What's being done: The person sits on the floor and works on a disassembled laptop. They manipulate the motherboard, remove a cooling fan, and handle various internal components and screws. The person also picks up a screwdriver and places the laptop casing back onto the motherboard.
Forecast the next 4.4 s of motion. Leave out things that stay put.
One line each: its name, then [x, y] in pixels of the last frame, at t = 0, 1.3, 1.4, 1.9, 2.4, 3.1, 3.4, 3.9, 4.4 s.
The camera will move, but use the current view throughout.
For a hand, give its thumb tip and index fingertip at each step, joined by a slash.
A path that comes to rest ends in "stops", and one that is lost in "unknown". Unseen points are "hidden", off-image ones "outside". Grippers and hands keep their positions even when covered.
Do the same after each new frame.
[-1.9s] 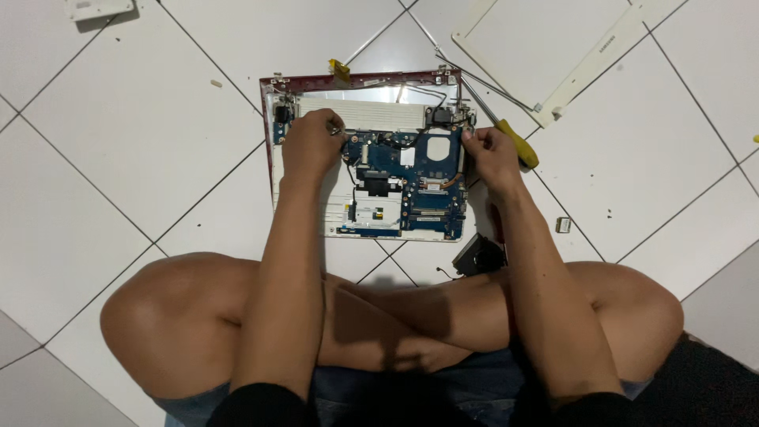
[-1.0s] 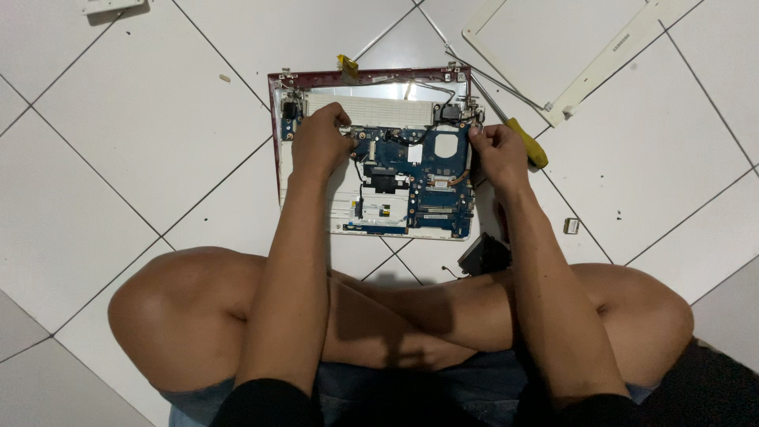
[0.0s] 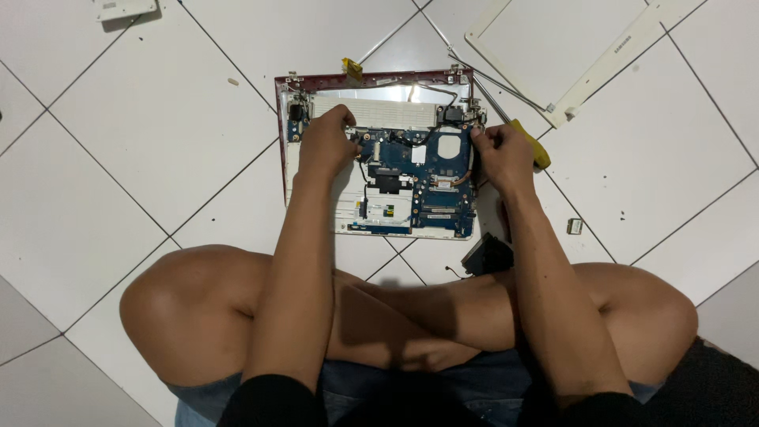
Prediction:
opened laptop with blue motherboard: [381, 159] [377, 156] [381, 154] [385, 161] [385, 161] [374, 163] [376, 174] [383, 173] [389, 164]
red-handled screwdriver: hidden [529, 218] [544, 204] [651, 152] [565, 174] [505, 209] [490, 218] [502, 209] [526, 212]
left hand: [359, 152]/[353, 128] [342, 148]/[349, 120] [349, 145]/[350, 118] [282, 103]/[271, 110] [280, 124]/[277, 101] [289, 170]/[279, 162] [289, 168]/[283, 163] [298, 183]/[292, 160] [308, 166]/[288, 142]
right hand: [473, 129]/[483, 138] [511, 203]/[522, 200] [524, 190]/[542, 179] [596, 142]/[604, 135] [530, 162]/[529, 149] [462, 187]/[469, 177] [464, 189]/[471, 188] [476, 174]/[488, 176] [485, 171]/[495, 168]

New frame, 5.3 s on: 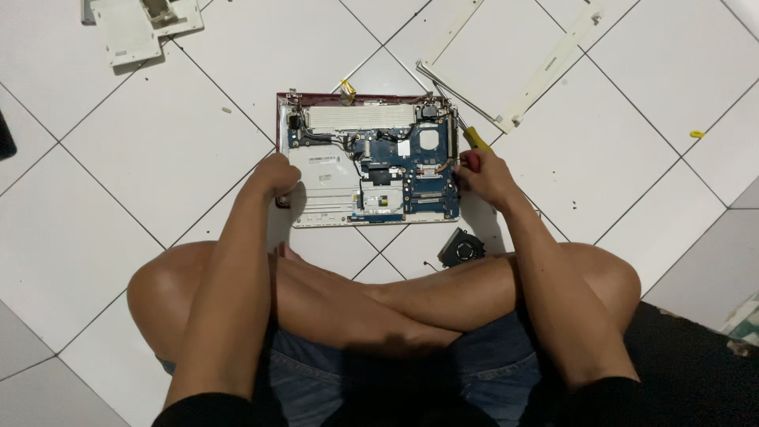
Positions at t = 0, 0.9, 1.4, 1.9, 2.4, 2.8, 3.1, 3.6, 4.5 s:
red-handled screwdriver: [472, 161] [443, 199] stops
laptop cooling fan: [463, 249] [456, 252] [460, 214] [453, 199] [442, 187] [422, 193] [397, 195] [389, 190] [386, 190]
left hand: [290, 177]/[288, 172] [294, 170]/[286, 159] [298, 171]/[293, 159] [299, 168]/[295, 158] [303, 172]/[298, 160] [305, 173]/[300, 161] [307, 175]/[301, 165] [307, 177]/[303, 168] [357, 196]/[368, 172]
right hand: [453, 165]/[461, 157] [454, 253]/[468, 234] [456, 213]/[461, 205] [453, 195]/[449, 183] [451, 184]/[443, 165] [432, 187]/[434, 170] [405, 191]/[407, 175] [397, 195]/[407, 170] [397, 187]/[399, 163]

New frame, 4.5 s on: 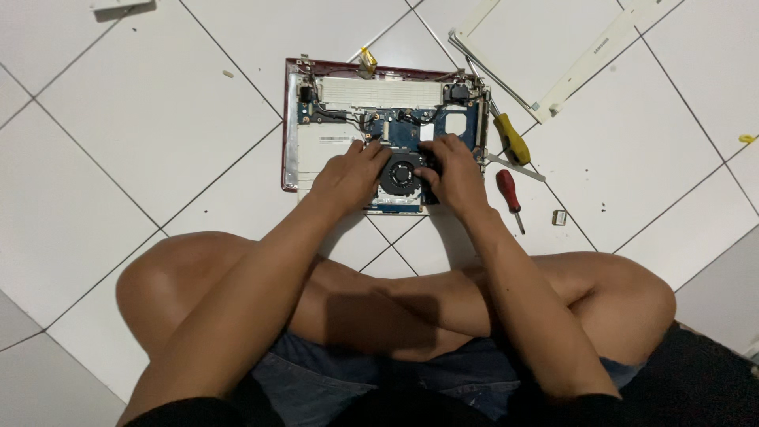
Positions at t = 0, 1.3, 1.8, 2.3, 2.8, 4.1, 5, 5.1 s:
laptop cooling fan: [401, 174] [410, 168] [548, 105] [564, 95] [564, 100] [515, 110] [465, 124] [463, 124]
left hand: [372, 181]/[386, 155] [378, 162]/[390, 148] [312, 79]/[322, 69] [321, 92]/[333, 83] [325, 95]/[336, 87] [340, 105]/[348, 97] [356, 117]/[363, 104] [359, 118]/[366, 103]
right hand: [415, 173]/[420, 146] [428, 180]/[424, 155] [586, 89]/[569, 103] [566, 102]/[574, 82] [569, 97]/[573, 88] [502, 118]/[531, 91] [466, 137]/[484, 124] [466, 137]/[484, 128]

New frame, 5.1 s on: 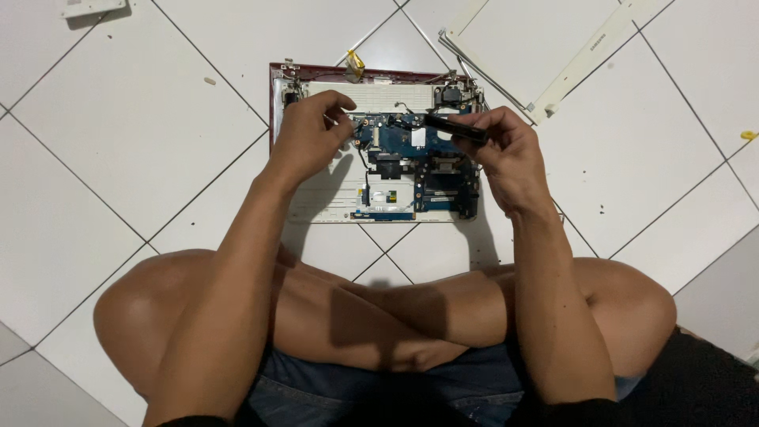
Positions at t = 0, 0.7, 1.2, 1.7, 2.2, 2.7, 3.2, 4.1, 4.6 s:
laptop cooling fan: [455, 128] [464, 111] [443, 117] [373, 158] [322, 161] [326, 161] [324, 152] stops
left hand: [347, 124]/[354, 108] [294, 92]/[302, 80] [282, 77]/[284, 67] [359, 175]/[357, 167] [319, 176]/[309, 164] [317, 174]/[295, 162] [310, 158]/[295, 155] [306, 149]/[298, 152] [292, 139]/[288, 145]
right hand: [459, 142]/[478, 132] [473, 125]/[482, 113] [459, 133]/[464, 120] [397, 174]/[399, 155] [398, 170]/[399, 150] [402, 170]/[402, 147] [398, 175]/[395, 154] [395, 177]/[388, 158] [396, 176]/[388, 159]

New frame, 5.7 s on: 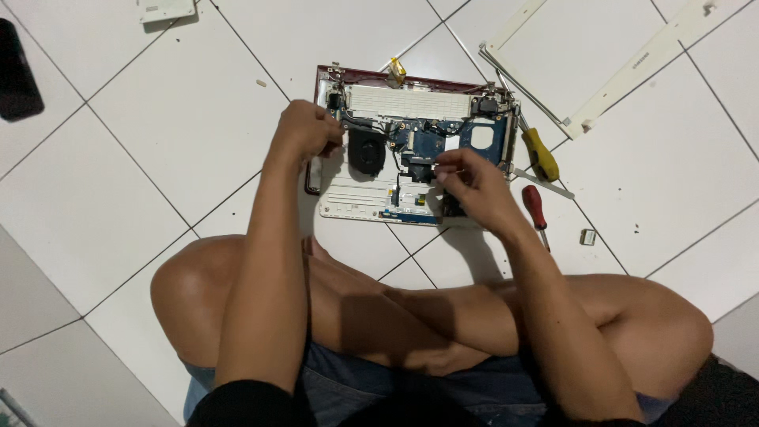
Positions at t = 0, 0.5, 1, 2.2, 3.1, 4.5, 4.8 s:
laptop cooling fan: [366, 153] [456, 217] [425, 185] [359, 157] [360, 156] [411, 204] [480, 175]
left hand: [342, 138]/[340, 136] [475, 202]/[471, 187] [423, 183]/[423, 167] [348, 151]/[335, 138] [349, 149]/[337, 144] [398, 198]/[393, 183] [378, 154]/[376, 144]
right hand: [439, 178]/[436, 161] [455, 218]/[456, 202] [450, 199]/[454, 172] [455, 190]/[456, 172] [459, 189]/[456, 173] [432, 211]/[436, 179] [504, 183]/[502, 167]

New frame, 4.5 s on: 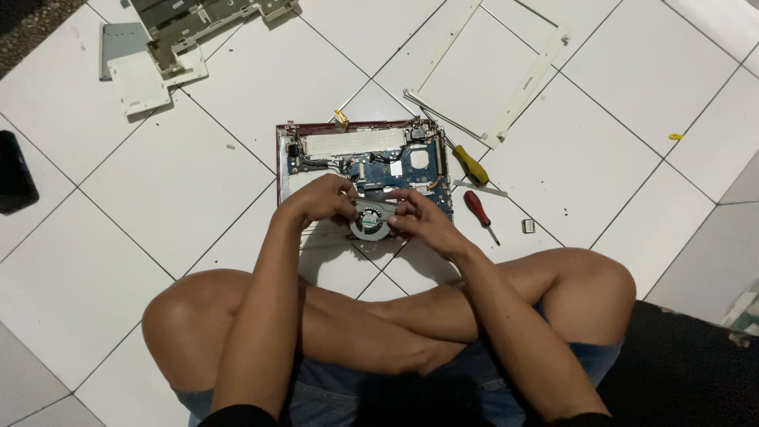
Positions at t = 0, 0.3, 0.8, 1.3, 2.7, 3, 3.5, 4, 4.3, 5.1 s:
laptop cooling fan: [371, 219] [424, 186] [538, 157] [527, 152] stops
left hand: [360, 217]/[355, 206] [339, 185]/[336, 178] [362, 216]/[343, 211] [353, 231]/[347, 206] [385, 221]/[390, 223] [382, 213]/[387, 215] [388, 224]/[391, 225] stops
right hand: [390, 221]/[389, 196] [445, 188]/[443, 177] [547, 166]/[542, 169] [516, 169]/[549, 149] [411, 228]/[413, 222] [404, 233]/[407, 227] [405, 233]/[410, 219] stops

